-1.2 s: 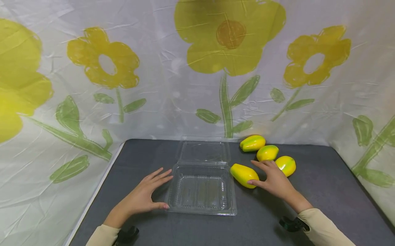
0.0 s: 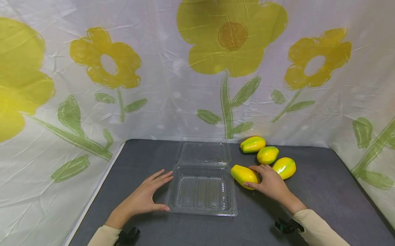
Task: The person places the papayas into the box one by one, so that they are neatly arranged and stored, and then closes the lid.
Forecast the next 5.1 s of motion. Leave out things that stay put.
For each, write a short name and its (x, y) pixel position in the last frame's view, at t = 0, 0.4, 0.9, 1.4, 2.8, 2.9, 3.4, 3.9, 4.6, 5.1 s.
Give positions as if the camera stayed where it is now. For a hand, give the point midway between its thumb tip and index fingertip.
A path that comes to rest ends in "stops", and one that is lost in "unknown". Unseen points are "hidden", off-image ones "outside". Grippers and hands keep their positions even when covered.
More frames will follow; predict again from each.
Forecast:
yellow papaya: (245, 177) (247, 176) (250, 170) (239, 167) (203, 167) (201, 167) (194, 170) (191, 171) (189, 175) (189, 176)
right hand: (243, 176) (245, 175) (249, 170) (238, 167) (204, 167) (202, 167) (195, 169) (192, 170) (190, 173) (190, 175)

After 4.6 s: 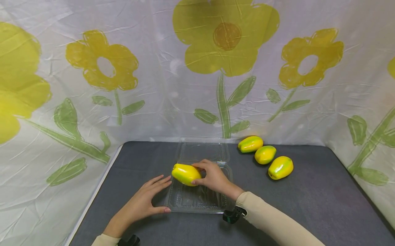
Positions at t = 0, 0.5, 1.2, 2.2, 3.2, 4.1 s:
right hand: (188, 174) (188, 175) (188, 176) (189, 177) (192, 178) (241, 168)

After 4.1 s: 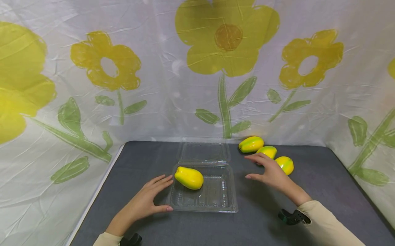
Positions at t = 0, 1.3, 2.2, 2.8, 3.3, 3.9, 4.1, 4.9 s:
yellow papaya: (283, 166) (283, 166) (281, 167) (282, 168) (282, 168) (282, 169) (281, 169) (277, 170)
right hand: (242, 167) (277, 165) (278, 166) (277, 166) (279, 167) (280, 167) (280, 168) (275, 170)

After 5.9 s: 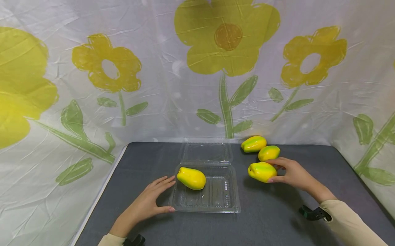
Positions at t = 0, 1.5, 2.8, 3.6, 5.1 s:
yellow papaya: (262, 172) (233, 166) (219, 173) (217, 175) (217, 177)
right hand: (262, 171) (233, 165) (218, 172) (216, 174) (216, 175)

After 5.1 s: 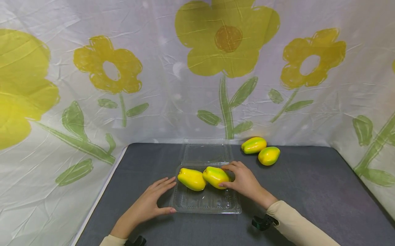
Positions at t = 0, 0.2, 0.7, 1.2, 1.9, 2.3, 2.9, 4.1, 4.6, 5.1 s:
yellow papaya: (269, 156) (269, 156) (269, 156) (269, 156) (268, 156) (269, 155) (269, 156) (275, 158) stops
right hand: (216, 176) (219, 174) (231, 167) (244, 161) (258, 155) (262, 159) (261, 159) (272, 156) (275, 160) (275, 161)

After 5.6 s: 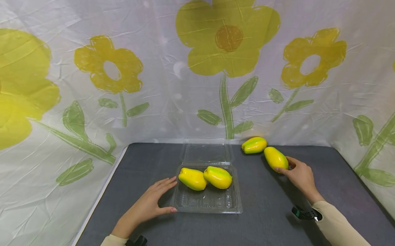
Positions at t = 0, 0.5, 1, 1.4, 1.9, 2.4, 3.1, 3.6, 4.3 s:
yellow papaya: (276, 160) (274, 161) (270, 163) (265, 164) (257, 166) (247, 170) (233, 179) (223, 184) (209, 189)
right hand: (276, 162) (275, 165) (272, 165) (268, 166) (261, 168) (251, 172) (237, 181) (228, 185) (214, 190)

